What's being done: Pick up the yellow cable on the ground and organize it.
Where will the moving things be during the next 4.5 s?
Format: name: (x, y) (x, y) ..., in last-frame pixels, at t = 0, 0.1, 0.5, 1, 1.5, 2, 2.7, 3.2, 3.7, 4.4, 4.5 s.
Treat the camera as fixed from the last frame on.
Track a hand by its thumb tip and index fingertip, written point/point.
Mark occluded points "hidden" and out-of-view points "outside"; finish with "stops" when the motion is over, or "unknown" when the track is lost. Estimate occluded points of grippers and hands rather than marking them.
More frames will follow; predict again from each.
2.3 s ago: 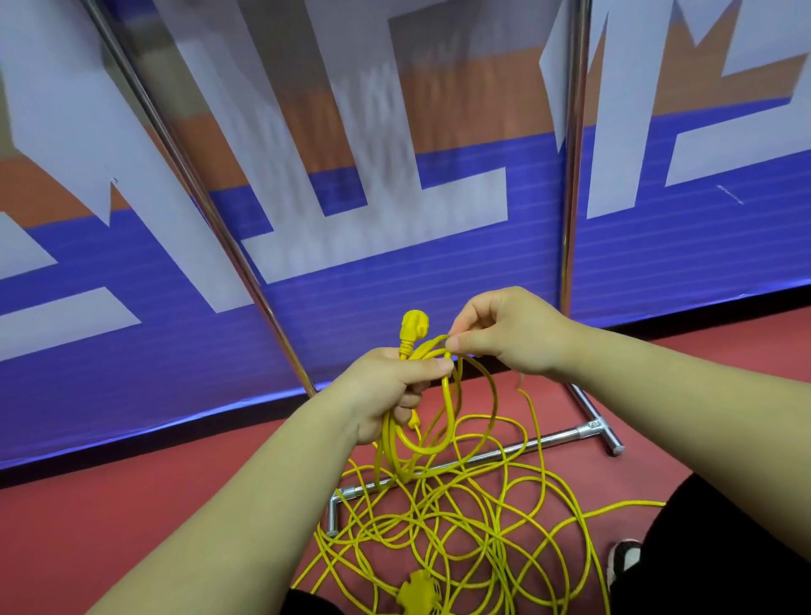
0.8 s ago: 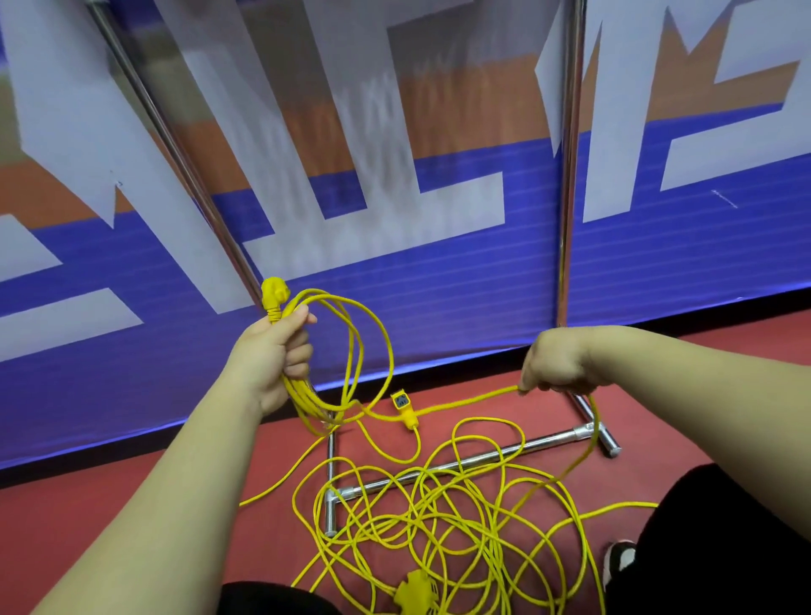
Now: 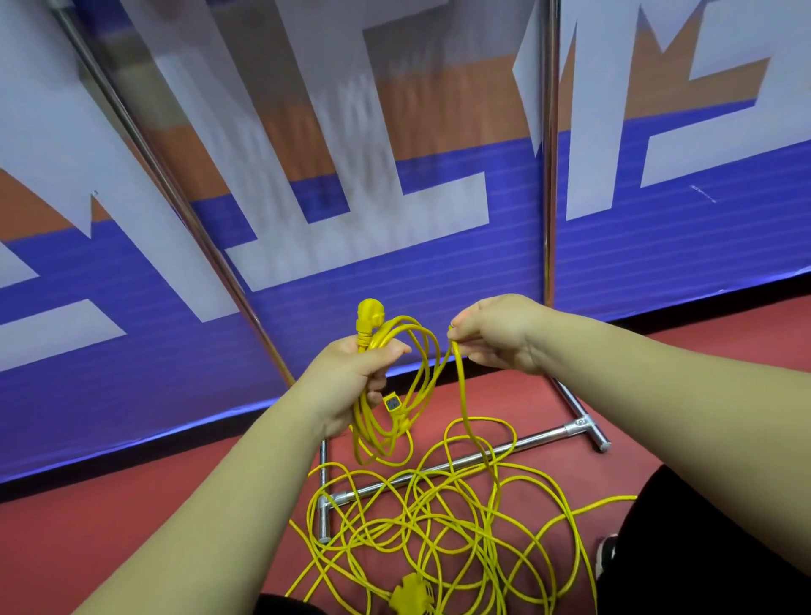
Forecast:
yellow extension cable: (380, 425) (396, 429) (415, 428) (385, 389) (360, 383) (336, 410) (375, 396) (338, 385) (387, 423) (424, 415) (402, 397)
left hand: (402, 346)/(407, 351) (417, 351)/(415, 350) (448, 368)/(430, 367) (372, 307)/(379, 315) (304, 273)/(314, 297) (351, 334)/(340, 341) (389, 324)/(368, 339) (318, 285)/(307, 294) (400, 341)/(388, 348) (432, 330)/(424, 342) (406, 315)/(398, 327)
right hand: (452, 334)/(452, 327) (446, 325)/(447, 320) (432, 321)/(437, 314) (451, 418)/(451, 414) (426, 457)/(438, 454) (427, 344)/(433, 353) (417, 318)/(415, 337) (420, 354)/(422, 376) (428, 270)/(430, 280) (438, 271)/(448, 289) (443, 300)/(450, 320)

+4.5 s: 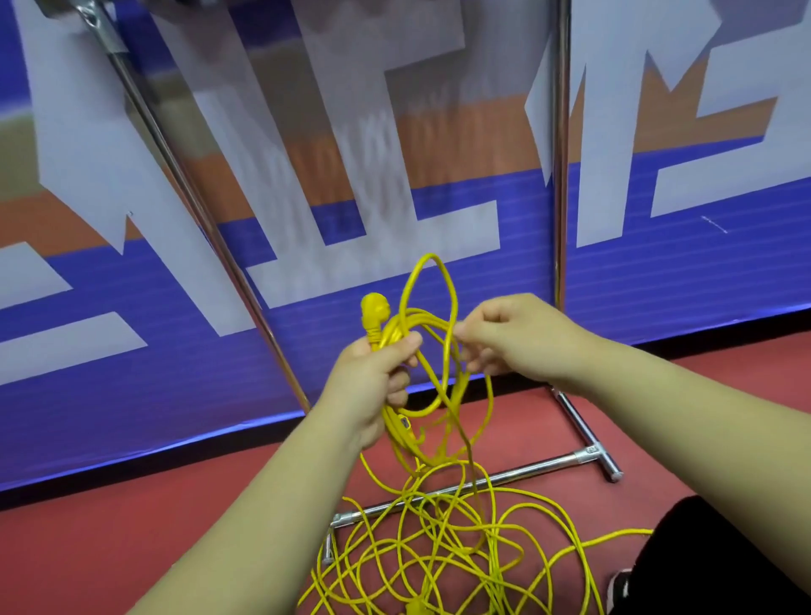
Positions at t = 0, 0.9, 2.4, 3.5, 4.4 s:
yellow extension cable: (412, 418) (299, 419) (431, 454) (308, 415) (356, 431)
left hand: (418, 338)/(410, 350) (285, 320)/(294, 323) (457, 384)/(448, 394) (300, 317)/(291, 331) (358, 336)/(344, 347)
right hand: (453, 325)/(460, 344) (470, 368)/(467, 373) (449, 331)/(452, 341) (429, 397)/(433, 403) (406, 347)/(406, 369)

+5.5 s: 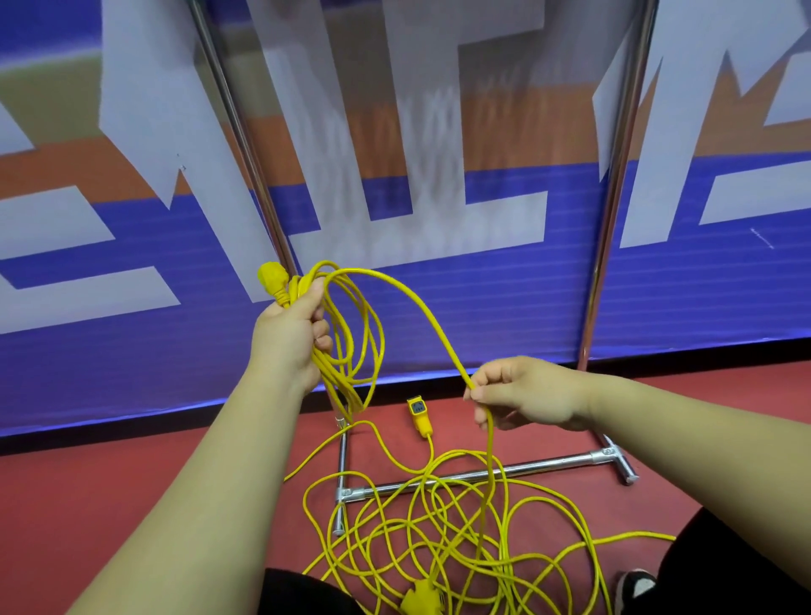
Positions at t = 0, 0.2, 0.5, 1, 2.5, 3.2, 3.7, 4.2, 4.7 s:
yellow extension cable: (340, 378) (331, 390) (390, 401) (460, 420) (341, 406) (424, 422) (457, 409) (424, 365) (387, 365)
left hand: (320, 282)/(319, 294) (337, 297)/(331, 310) (395, 315)/(386, 325) (490, 353)/(484, 360) (357, 322)/(350, 333) (440, 348)/(450, 361) (438, 326)/(470, 348) (393, 289)/(401, 298) (338, 265)/(347, 282)
right hand: (469, 393)/(470, 403) (469, 340)/(459, 348) (469, 277)/(463, 282) (479, 284)/(487, 292) (499, 337)/(504, 351) (505, 333)/(497, 328) (484, 334)/(473, 331) (460, 385)/(457, 389) (478, 418)/(485, 431)

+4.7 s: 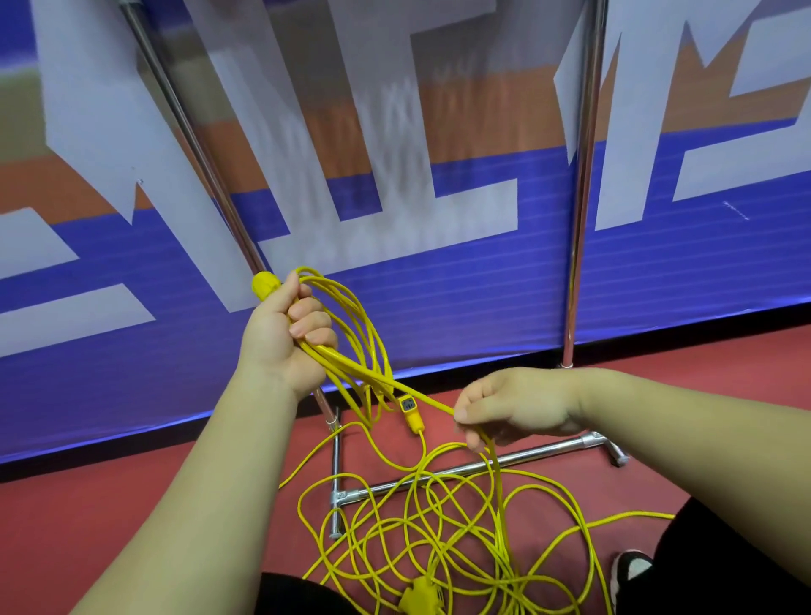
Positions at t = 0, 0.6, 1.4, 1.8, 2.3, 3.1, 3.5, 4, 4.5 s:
yellow extension cable: (355, 370) (370, 419) (404, 417) (331, 377) (354, 412) (432, 435) (461, 434) (411, 385) (377, 386)
left hand: (298, 272)/(307, 288) (404, 353)/(397, 355) (424, 335)/(414, 354) (302, 288)/(307, 302) (345, 319)/(348, 325) (455, 372)/(448, 379) (487, 377)/(467, 389) (415, 315)/(411, 328) (354, 285)/(363, 292)
right hand: (452, 416)/(459, 430) (449, 350)/(466, 368) (447, 331)/(453, 352) (446, 390)/(438, 414) (449, 345)/(441, 364) (461, 302)/(456, 319) (472, 294)/(468, 309) (458, 360)/(455, 366) (424, 347)/(421, 361)

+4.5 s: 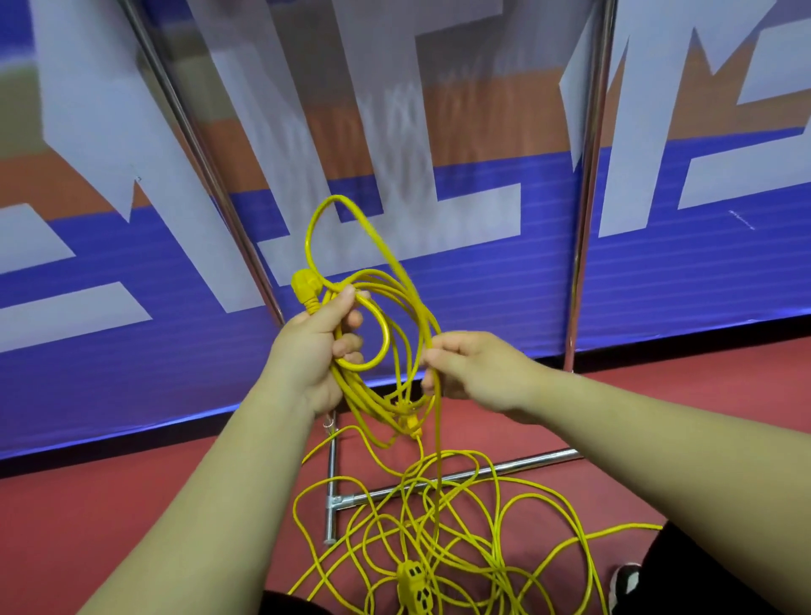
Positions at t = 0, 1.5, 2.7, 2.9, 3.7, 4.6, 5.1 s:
yellow extension cable: (374, 393) (405, 431) (409, 381) (386, 354) (392, 421) (315, 389) (352, 395)
left hand: (352, 289)/(362, 297) (430, 347)/(422, 361) (392, 295)/(402, 312) (342, 274)/(353, 289) (429, 359)/(422, 363) (316, 296)/(314, 304) (373, 319)/(382, 314)
right hand: (423, 354)/(419, 369) (488, 353)/(491, 355) (428, 365)/(441, 355) (424, 380)/(422, 394) (447, 345)/(457, 367) (478, 333)/(484, 367) (463, 355)/(452, 379)

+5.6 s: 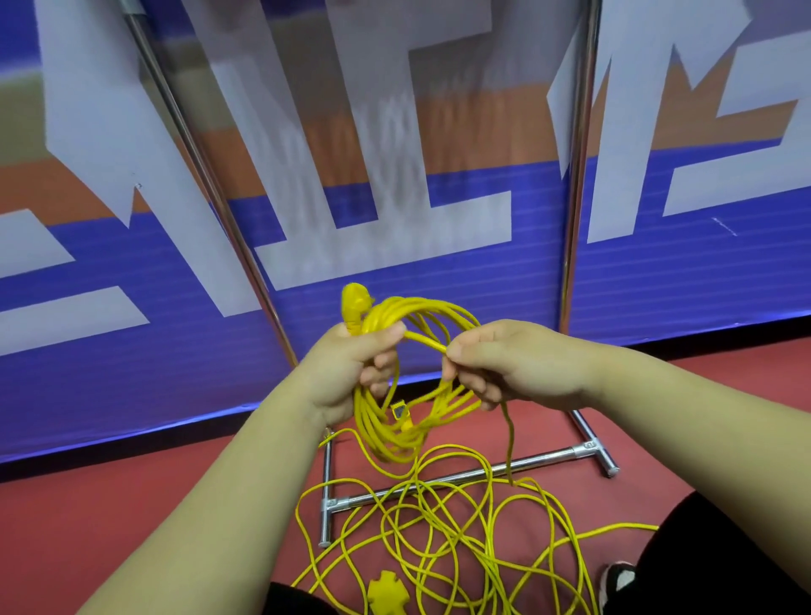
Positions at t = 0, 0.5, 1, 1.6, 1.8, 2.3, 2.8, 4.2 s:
yellow extension cable: (390, 418) (318, 379) (318, 399) (400, 423) (420, 431) (440, 425) (381, 373) (337, 375)
left hand: (403, 327)/(389, 342) (281, 289)/(290, 287) (307, 295)/(305, 324) (423, 365)/(449, 370) (448, 369)/(470, 374) (460, 361)/(477, 376) (366, 290)/(375, 298) (301, 281)/(319, 273)
right hand: (442, 349)/(443, 381) (475, 358)/(485, 384) (505, 360)/(487, 375) (468, 336)/(475, 339) (463, 335)/(468, 340) (473, 311)/(473, 333) (419, 416)/(408, 416) (446, 420)/(444, 436)

